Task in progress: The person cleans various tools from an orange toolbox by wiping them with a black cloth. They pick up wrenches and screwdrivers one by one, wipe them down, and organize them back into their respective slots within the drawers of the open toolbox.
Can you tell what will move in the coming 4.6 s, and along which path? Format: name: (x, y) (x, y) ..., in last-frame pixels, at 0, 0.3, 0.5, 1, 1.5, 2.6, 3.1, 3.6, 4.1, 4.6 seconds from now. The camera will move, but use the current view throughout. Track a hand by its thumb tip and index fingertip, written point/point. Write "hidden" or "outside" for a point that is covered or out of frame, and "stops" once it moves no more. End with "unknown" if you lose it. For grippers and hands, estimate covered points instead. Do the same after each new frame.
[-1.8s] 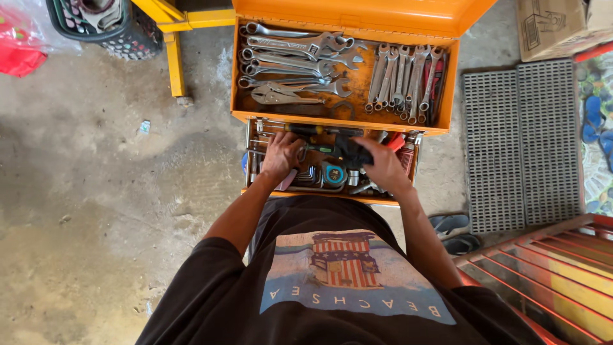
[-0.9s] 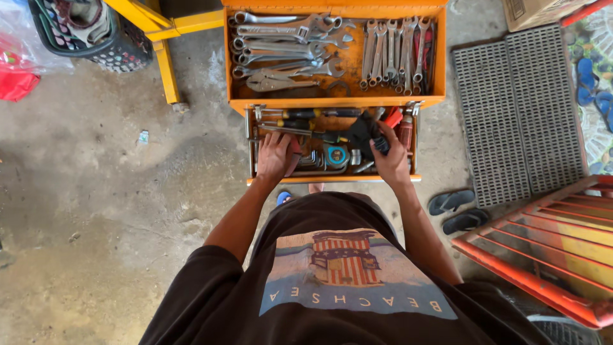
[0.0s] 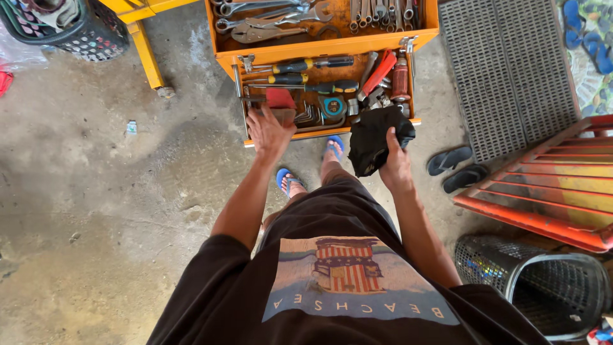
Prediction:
black cloth: (375, 137) (393, 123) (396, 108) (405, 94) (379, 80) (361, 115) (336, 127) (340, 133) (316, 134) (322, 106)
small clear plastic box: (279, 118) (313, 108) (343, 87) (357, 71) stops
thin metal hex key: hidden hidden hidden hidden hidden hidden hidden hidden (293, 126) (312, 132)
left hand: (293, 126)/(262, 102) (324, 121)/(298, 91) (353, 99)/(326, 68) (365, 79)/(335, 66) (322, 90)/(311, 81) (280, 133)/(281, 129) (277, 136)/(276, 133) (272, 137)/(274, 133) (294, 123)/(295, 123) (310, 129)/(310, 128)
right hand: (395, 129)/(384, 124) (408, 115)/(403, 105) (412, 101)/(403, 96) (418, 87)/(410, 81) (390, 74)/(386, 66) (371, 107)/(370, 98) (375, 108)/(339, 103) (375, 118)/(344, 111) (335, 127)/(329, 114) (333, 100)/(327, 97)

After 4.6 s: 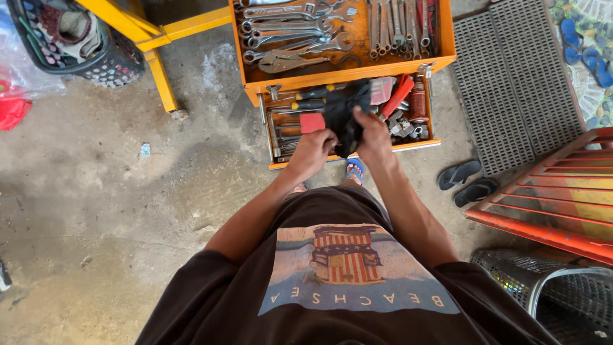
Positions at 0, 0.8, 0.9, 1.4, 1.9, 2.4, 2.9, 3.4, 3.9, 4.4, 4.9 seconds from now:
black cloth: (345, 115) (374, 93) (373, 93) (328, 119) (326, 102) (343, 109) (361, 133) (354, 140) (339, 141) (336, 138) (318, 142)
thin metal hex key: (334, 142) (349, 116) (341, 103) (307, 89) (304, 88) (276, 97) (316, 127) hidden hidden hidden hidden
left hand: (332, 138)/(332, 137) (331, 133)/(334, 132) (325, 125)/(329, 124) (314, 91)/(310, 88) (304, 87)/(308, 83) (274, 91)/(276, 90) (307, 136)/(317, 129) (292, 140)/(295, 133) (284, 149)/(285, 149) (291, 151)/(294, 147) (277, 129)/(270, 131)
right hand: (356, 110)/(349, 106) (392, 85)/(372, 80) (392, 87)/(372, 83) (331, 116)/(337, 109) (330, 101)/(334, 95) (348, 98)/(345, 94) (367, 126)/(365, 124) (357, 133)/(357, 134) (342, 135)/(344, 133) (340, 132)/(341, 130) (333, 122)/(323, 119)

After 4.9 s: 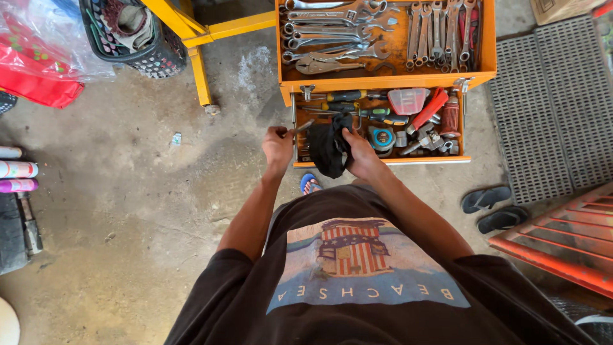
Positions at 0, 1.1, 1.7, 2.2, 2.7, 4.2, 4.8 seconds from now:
black cloth: (329, 146) (350, 115) (349, 106) (344, 94) (356, 94) (393, 72) (365, 98)
short steel socket extension bar: (299, 127) (340, 139) (343, 137) hidden hidden hidden (357, 117)
left hand: (292, 129)/(285, 130) (336, 134)/(340, 148) (346, 129)/(348, 141) (343, 122)/(339, 112) (343, 104)/(347, 107) (394, 122)/(386, 120) (352, 135)/(347, 124)
right hand: (346, 128)/(337, 124) (353, 100)/(355, 107) (367, 99)/(351, 111) (356, 93)/(349, 91) (361, 97)/(355, 92) (406, 58)/(386, 63) (366, 87)/(366, 98)

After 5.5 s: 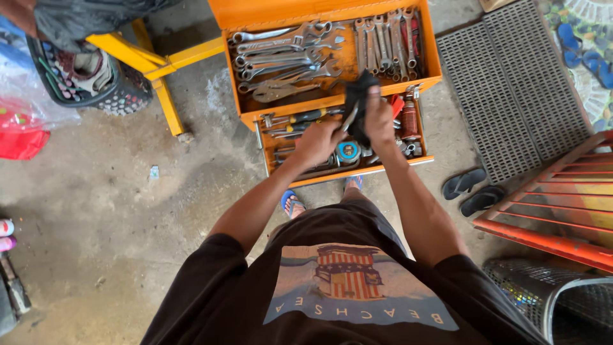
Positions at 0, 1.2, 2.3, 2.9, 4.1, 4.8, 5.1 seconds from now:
black cloth: (358, 105) (386, 83) (391, 143) (356, 143) (365, 132) (360, 69) (334, 89)
short steel socket extension bar: (350, 119) (364, 40) (301, 36) stops
long L-shaped steel socket wrench: hidden hidden hidden hidden (311, 157) (330, 117) (308, 82)
left hand: (345, 132)/(339, 129) (329, 71)/(326, 66) (321, 161)/(321, 151) (285, 175)/(279, 172) (284, 156)/(270, 166) (290, 141)/(290, 163) (284, 119)/(292, 140)
right hand: (368, 90)/(365, 108) (388, 75)/(384, 71) (390, 144)/(397, 137) (357, 143)/(364, 132) (375, 127)/(373, 119) (388, 58)/(367, 61) (360, 78)/(339, 69)

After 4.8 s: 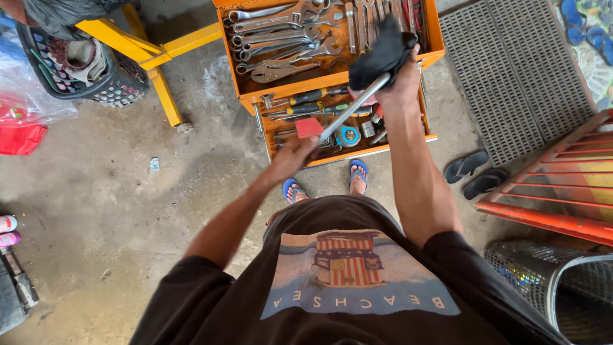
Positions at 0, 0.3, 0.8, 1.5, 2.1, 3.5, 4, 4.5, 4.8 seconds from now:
black cloth: (381, 58) (356, 80) (317, 89) (327, 110) (339, 133) (345, 69) (348, 85) (359, 86) (375, 71)
long L-shaped steel socket wrench: (351, 109) (327, 73) (325, 76) (299, 102) (303, 104) (342, 79) (336, 103) (326, 116) (327, 90)
left hand: (310, 136)/(310, 159) (303, 113)/(311, 135) (327, 129)/(329, 129) (262, 49)/(264, 66) (291, 57)/(288, 73) (333, 116)/(325, 105) (325, 118)/(322, 124) (311, 130)/(310, 127) (307, 103)/(298, 100)
right hand: (411, 44)/(388, 48) (384, 67)/(361, 59) (334, 60)/(328, 59) (319, 121)/(330, 100) (323, 126)/(328, 111) (353, 36)/(345, 43) (369, 41)/(351, 56) (375, 45)/(357, 62) (372, 41)/(376, 60)

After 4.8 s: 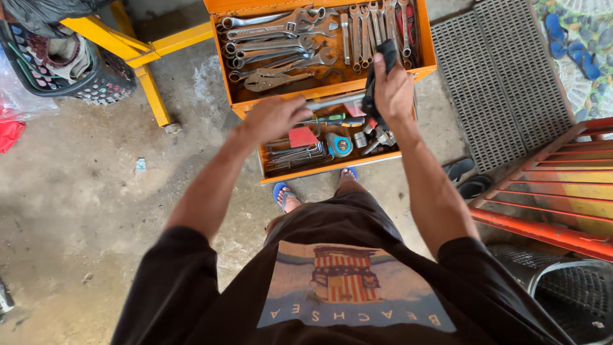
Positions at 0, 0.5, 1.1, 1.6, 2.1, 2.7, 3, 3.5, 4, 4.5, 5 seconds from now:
black cloth: (378, 84) (377, 72) (389, 53) (385, 59) (372, 104) (375, 161) (379, 164) (360, 159) (368, 148) (420, 130) (445, 132)
long L-shaped steel socket wrench: (330, 103) (318, 82) (310, 91) (301, 74) stops
hex key set in red holder: (302, 137) (302, 137) (302, 137) (302, 137) (302, 137) (302, 137) (319, 150) (302, 149) (306, 145) stops
left hand: (309, 114)/(300, 110) (294, 91)/(293, 78) (292, 101)/(288, 92) (282, 83)/(281, 73) (285, 118)/(286, 105) (295, 152)/(292, 143) (314, 173)/(312, 158) (293, 164)/(290, 156) (305, 165)/(304, 158) (351, 165)/(347, 141) (370, 154)/(365, 133)
right hand: (377, 56)/(379, 73) (368, 46)/(379, 55) (381, 36)/(385, 37) (379, 45)/(383, 44) (370, 93)/(370, 92) (372, 148)/(376, 145) (376, 152)/(381, 149) (362, 144)/(361, 142) (371, 133)/(368, 132) (422, 115)/(416, 109) (454, 119)/(454, 114)

